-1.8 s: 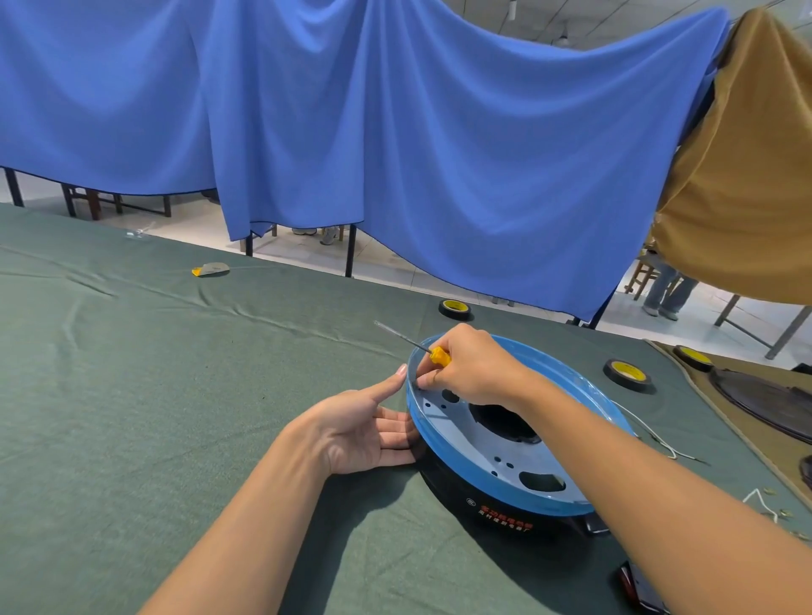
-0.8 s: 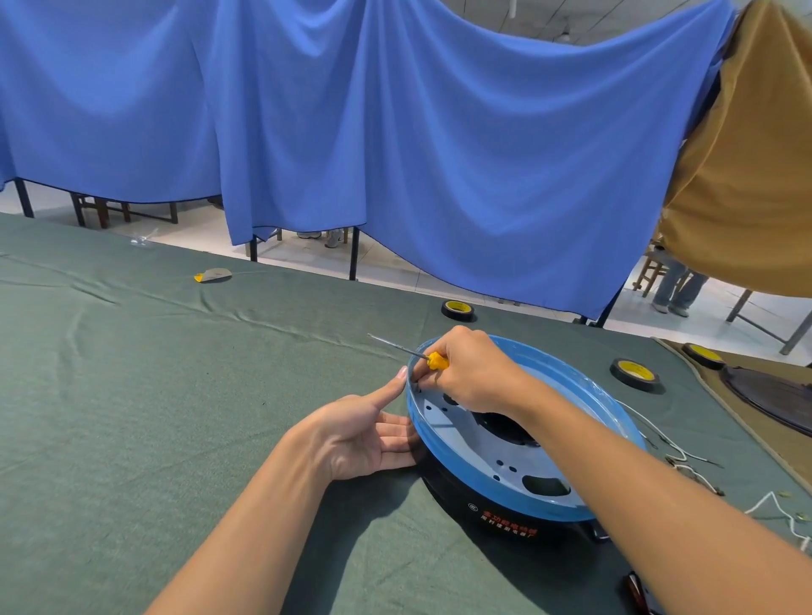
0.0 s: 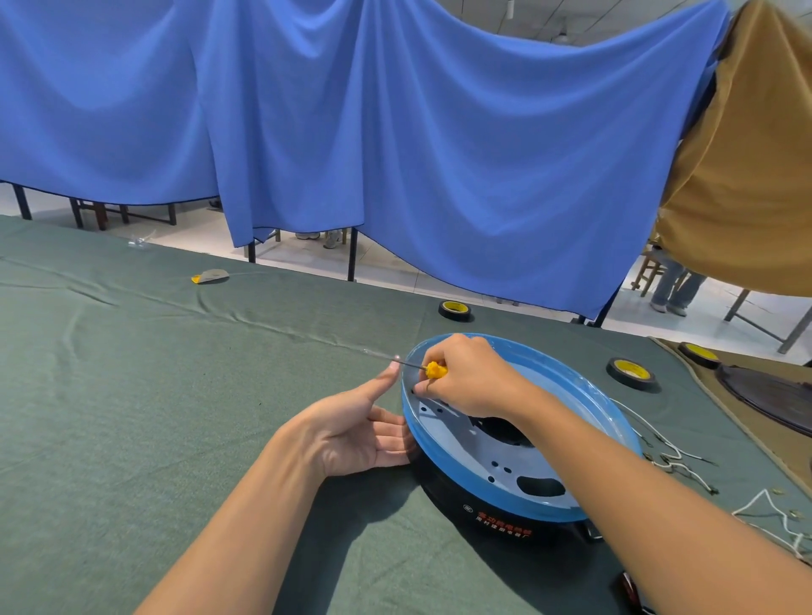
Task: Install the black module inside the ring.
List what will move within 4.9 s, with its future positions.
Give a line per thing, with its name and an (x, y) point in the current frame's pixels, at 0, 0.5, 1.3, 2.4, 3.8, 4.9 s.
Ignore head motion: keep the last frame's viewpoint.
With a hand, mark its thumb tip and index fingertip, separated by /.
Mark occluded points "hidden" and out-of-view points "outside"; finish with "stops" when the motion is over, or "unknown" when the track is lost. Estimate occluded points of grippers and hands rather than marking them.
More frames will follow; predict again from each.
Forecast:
round blue appliance base with black ring: (518, 434) (518, 442) (523, 454) stops
yellow-handled screwdriver: (434, 370) (469, 364) (483, 348) (446, 359) (421, 351) (420, 355)
left hand: (415, 369)/(422, 428) (411, 387)/(405, 422) (397, 353)/(403, 357) (423, 359)/(435, 357) (432, 373)/(430, 384) (432, 370)/(436, 391)
right hand: (409, 385)/(419, 388) (436, 371)/(443, 375) (473, 330)/(496, 306) (431, 323)/(443, 301) (410, 307)/(414, 283) (419, 318)/(413, 283)

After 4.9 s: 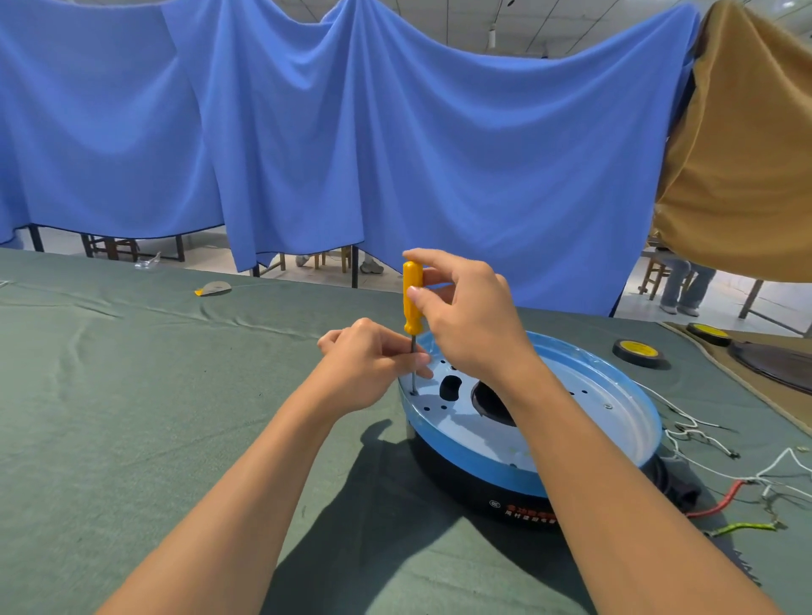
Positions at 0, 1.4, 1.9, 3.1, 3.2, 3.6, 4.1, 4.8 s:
right hand: (409, 285)/(401, 253) (404, 290)/(407, 268) (402, 301)/(410, 266) (408, 286)/(412, 243) (412, 291)/(405, 244) (400, 284)/(409, 266) (400, 283)/(426, 278) (394, 287)/(423, 286)

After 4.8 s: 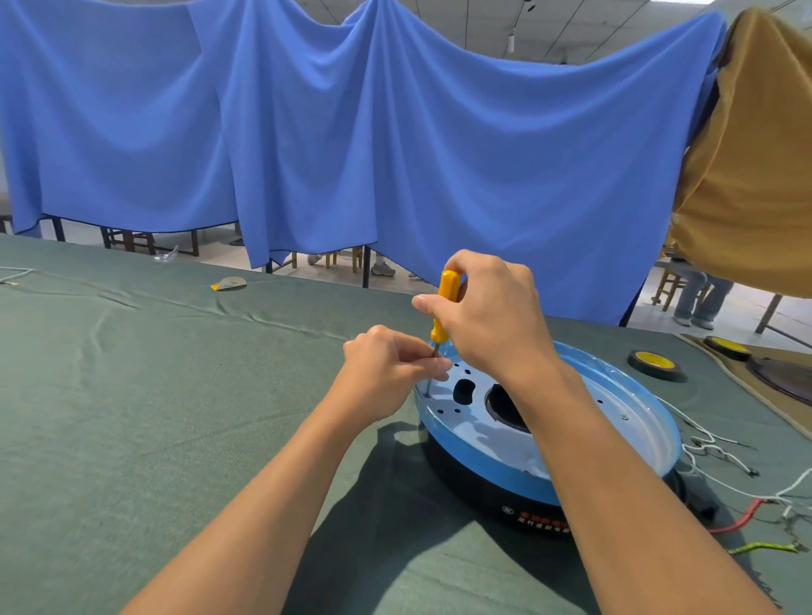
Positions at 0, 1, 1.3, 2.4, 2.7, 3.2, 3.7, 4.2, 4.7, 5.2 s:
left hand: (447, 358)/(451, 365) (442, 353)/(441, 362) (440, 356)/(438, 364) (443, 353)/(444, 364) (443, 351)/(448, 363) (443, 350)/(451, 367) (450, 343)/(458, 365) (444, 354)/(446, 386) (454, 347)/(462, 370) (448, 357)/(450, 351)
right hand: (413, 288)/(442, 288) (421, 285)/(411, 263) (407, 282)/(427, 281) (421, 286)/(437, 283) (419, 286)/(432, 273) (416, 280)/(424, 282) (434, 286)/(426, 267) (431, 282)/(425, 266) (429, 273)/(445, 269) (428, 283)/(432, 268)

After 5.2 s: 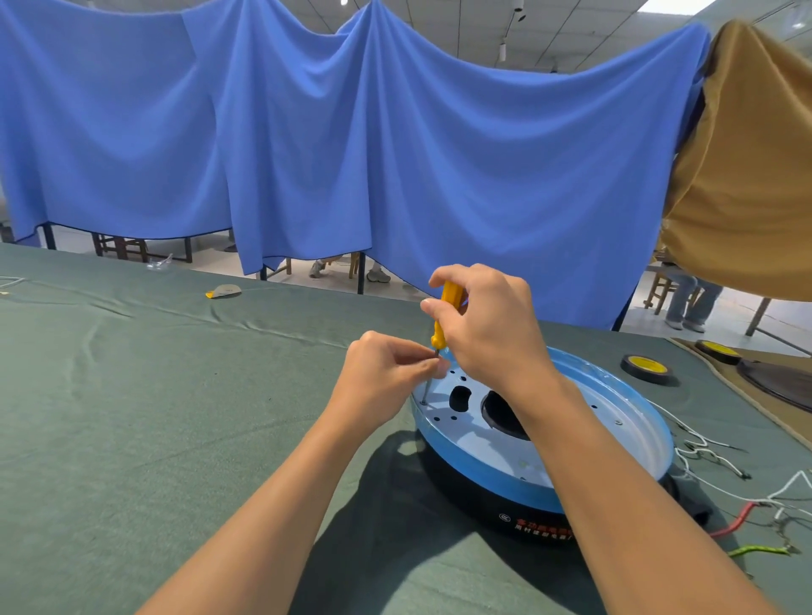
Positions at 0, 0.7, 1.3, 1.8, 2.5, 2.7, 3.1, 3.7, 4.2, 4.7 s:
left hand: (444, 363)/(445, 358) (438, 356)/(448, 370) (436, 359)/(447, 369) (440, 361)/(448, 369) (439, 355)/(448, 374) (442, 356)/(452, 370) (444, 359)/(454, 378) (439, 356)/(444, 368) (442, 359)/(448, 374) (440, 357)/(447, 376)
right hand: (423, 291)/(427, 275) (420, 288)/(428, 283) (420, 292)/(417, 267) (426, 289)/(431, 279) (425, 297)/(406, 260) (414, 292)/(413, 277) (427, 289)/(414, 254) (439, 285)/(424, 261) stops

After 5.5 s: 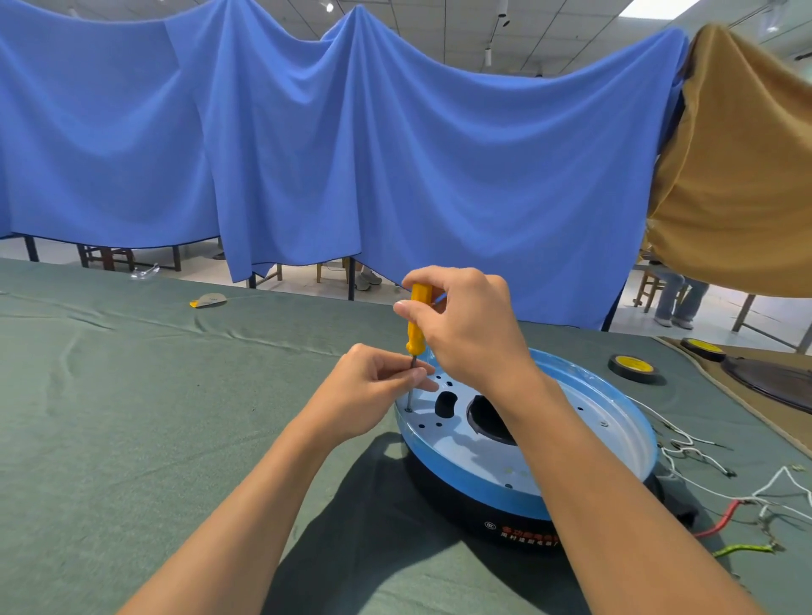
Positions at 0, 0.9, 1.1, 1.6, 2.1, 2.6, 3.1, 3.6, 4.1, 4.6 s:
round blue appliance base with black ring: (524, 444) (524, 444) (524, 444) (518, 441) (519, 425) (457, 302) (464, 350) (478, 398) (473, 399) (458, 392)
yellow-handled screwdriver: (416, 342) (420, 341) (422, 345) (528, 292) (575, 282) (604, 274) (700, 294) (695, 297) (576, 313) (531, 352)
left hand: (422, 367)/(435, 374) (394, 352)/(415, 333) (396, 364)/(403, 380) (395, 410)/(410, 410) (405, 359)/(416, 372) (404, 255)/(398, 206) (489, 366)/(497, 319) (551, 490)/(517, 370) (530, 425)/(515, 397) (486, 391)/(481, 407)
right hand: (398, 294)/(401, 279) (401, 297)/(404, 271) (387, 303)/(424, 306) (553, 233)/(565, 274) (602, 228)/(608, 266) (634, 226)/(636, 262) (754, 247)/(754, 280) (747, 254)/(745, 283) (573, 308)/(569, 322) (528, 344)/(532, 364)

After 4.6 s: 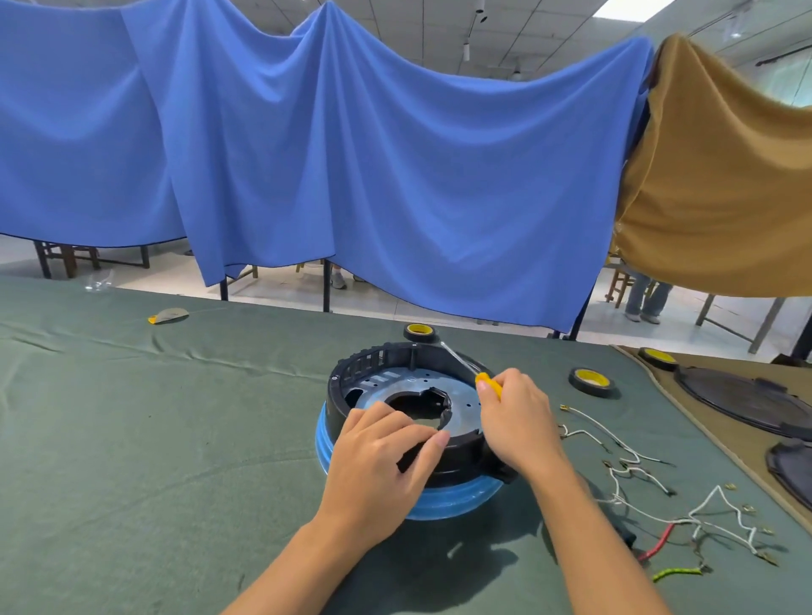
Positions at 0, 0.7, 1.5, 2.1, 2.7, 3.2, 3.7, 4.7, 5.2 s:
round blue appliance base with black ring: (414, 425) (407, 427) (403, 438) (382, 444) (386, 441) (394, 436) (413, 424) (426, 431) (426, 431)
yellow-handled screwdriver: (486, 382) (524, 460) (526, 475) stops
left hand: (439, 427)/(436, 440) (414, 416)/(399, 447) (330, 383)/(330, 365) (333, 384)/(339, 431) (369, 396)/(357, 446) (356, 401)/(349, 444) (390, 423)/(388, 416) (425, 460)/(421, 425) (428, 461)/(426, 417)
right hand: (485, 371)/(489, 390) (526, 461)/(537, 453) (363, 460)/(404, 437) (372, 435)/(392, 458) (388, 447)/(419, 439) (390, 466)/(433, 440) (473, 430)/(458, 416) outside outside/(573, 591)

